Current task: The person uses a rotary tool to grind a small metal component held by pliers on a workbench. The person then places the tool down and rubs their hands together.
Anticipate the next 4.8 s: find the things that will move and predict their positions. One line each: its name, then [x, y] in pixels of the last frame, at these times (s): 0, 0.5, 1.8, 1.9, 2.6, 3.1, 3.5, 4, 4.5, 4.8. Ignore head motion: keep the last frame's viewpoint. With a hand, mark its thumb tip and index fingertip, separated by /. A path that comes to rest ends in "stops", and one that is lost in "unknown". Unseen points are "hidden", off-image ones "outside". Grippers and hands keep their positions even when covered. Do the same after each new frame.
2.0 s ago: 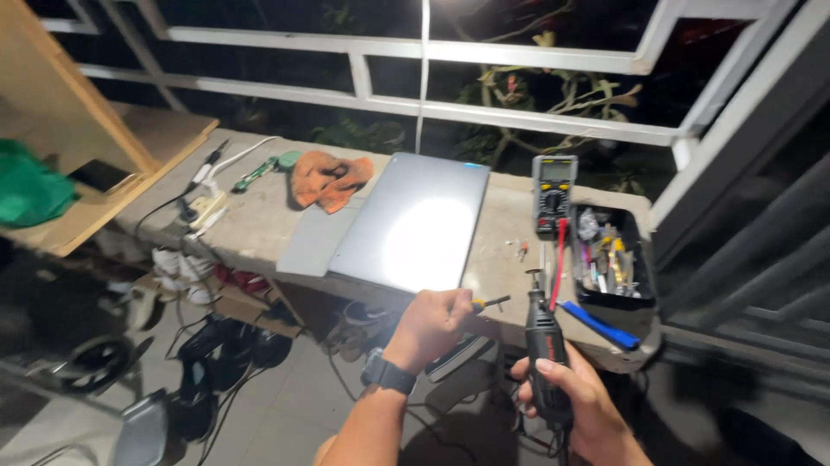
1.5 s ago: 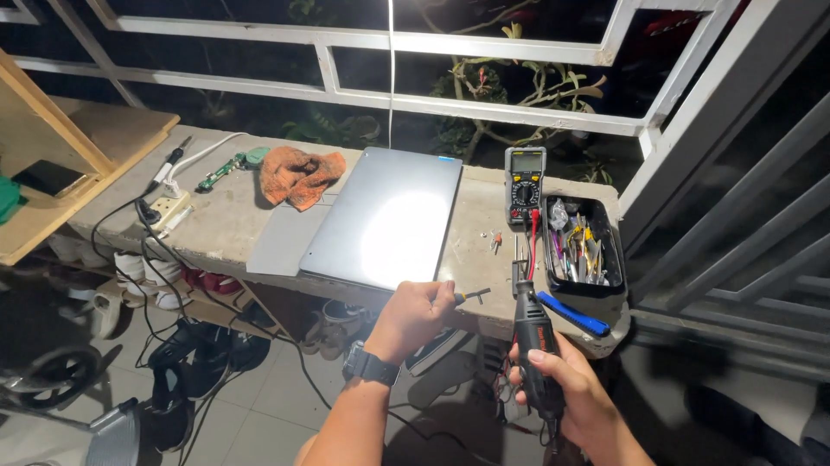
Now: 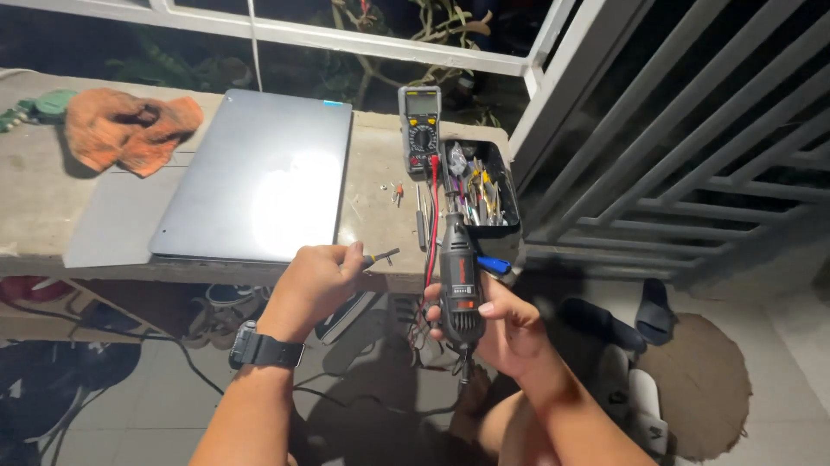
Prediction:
left hand: [354, 246]/[356, 279] [362, 244]/[363, 273] [353, 242]/[322, 281] [357, 242]/[331, 279] [358, 246]/[347, 291] [360, 249]/[354, 277] [357, 251]/[351, 283] [360, 256]/[356, 289] stops
right hand: [478, 310]/[447, 275] [481, 312]/[452, 273] [449, 332]/[427, 295] [449, 334]/[429, 300] [458, 347]/[431, 307] [458, 356]/[428, 311] [462, 363]/[431, 323] [468, 369]/[442, 334] [461, 359]/[434, 324] [464, 360]/[441, 324]

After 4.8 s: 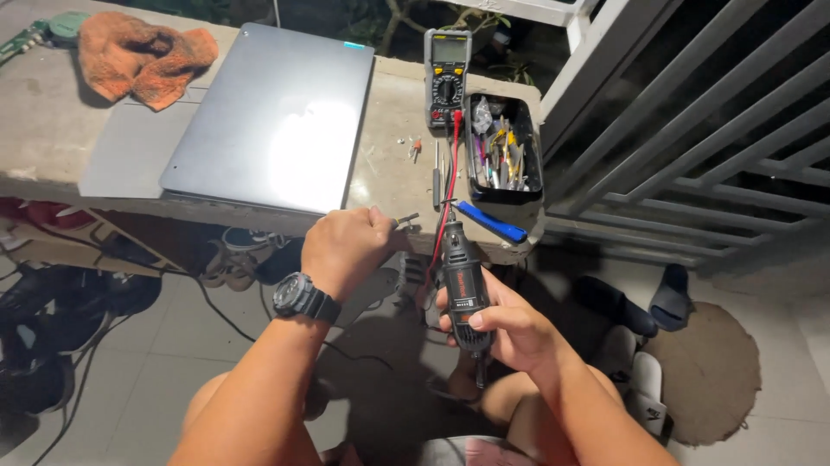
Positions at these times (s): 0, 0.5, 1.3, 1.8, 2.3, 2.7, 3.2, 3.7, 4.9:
left hand: [374, 212]/[372, 242] [377, 215]/[372, 241] [374, 212]/[364, 252] stops
right hand: [471, 323]/[451, 285] [462, 328]/[447, 287] [461, 332]/[446, 287] [463, 334]/[436, 282] [457, 332]/[448, 290] [456, 338]/[441, 286] [484, 315]/[448, 278] [478, 323]/[448, 254] [458, 343]/[422, 279]

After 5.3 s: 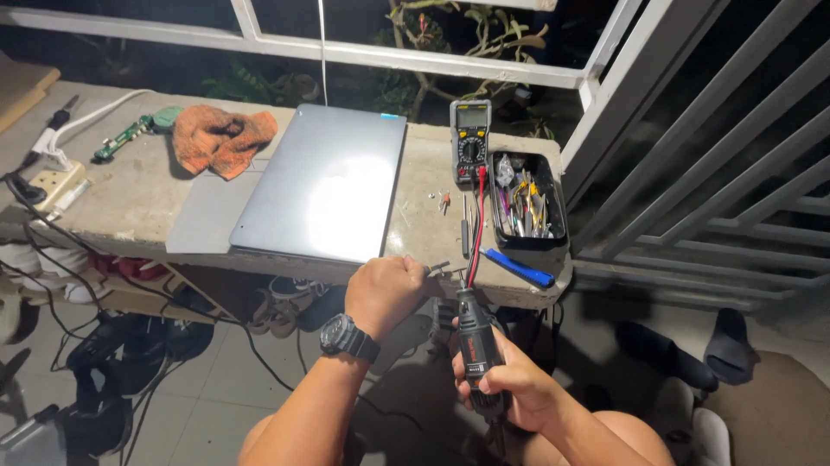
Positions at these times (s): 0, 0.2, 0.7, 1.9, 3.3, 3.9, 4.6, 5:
right hand: [486, 388]/[457, 327] [484, 387]/[457, 326] [482, 384]/[460, 324] [501, 360]/[473, 316] [503, 372]/[469, 324] [515, 363]/[470, 320] [503, 385]/[464, 331] [493, 387]/[467, 343]

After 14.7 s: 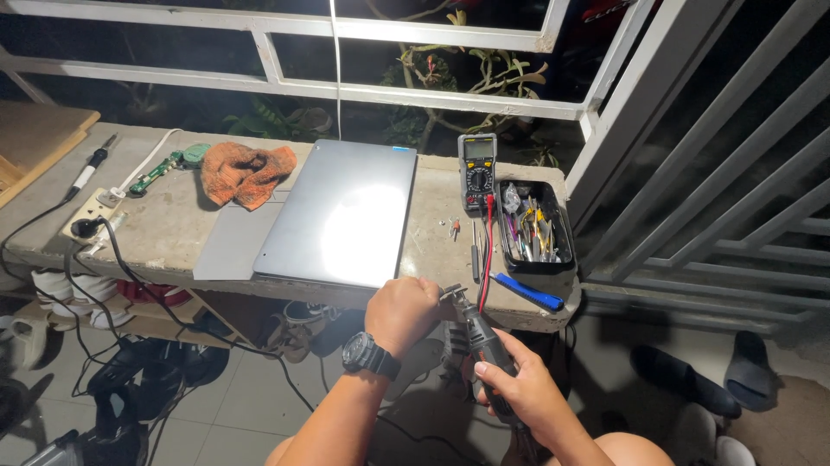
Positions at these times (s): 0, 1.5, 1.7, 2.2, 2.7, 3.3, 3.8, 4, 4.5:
left hand: [423, 282]/[419, 317] [424, 283]/[417, 318] [424, 283]/[415, 318] [425, 282]/[419, 317] [424, 284]/[415, 318] [419, 297]/[413, 321] [407, 295]/[406, 326] stops
right hand: [477, 367]/[476, 331] [477, 366]/[477, 329] [479, 365]/[476, 332] [478, 365]/[476, 331] [485, 356]/[486, 328] [497, 348]/[494, 346] [486, 358]/[486, 330] [483, 356]/[481, 327] [483, 358]/[480, 327]

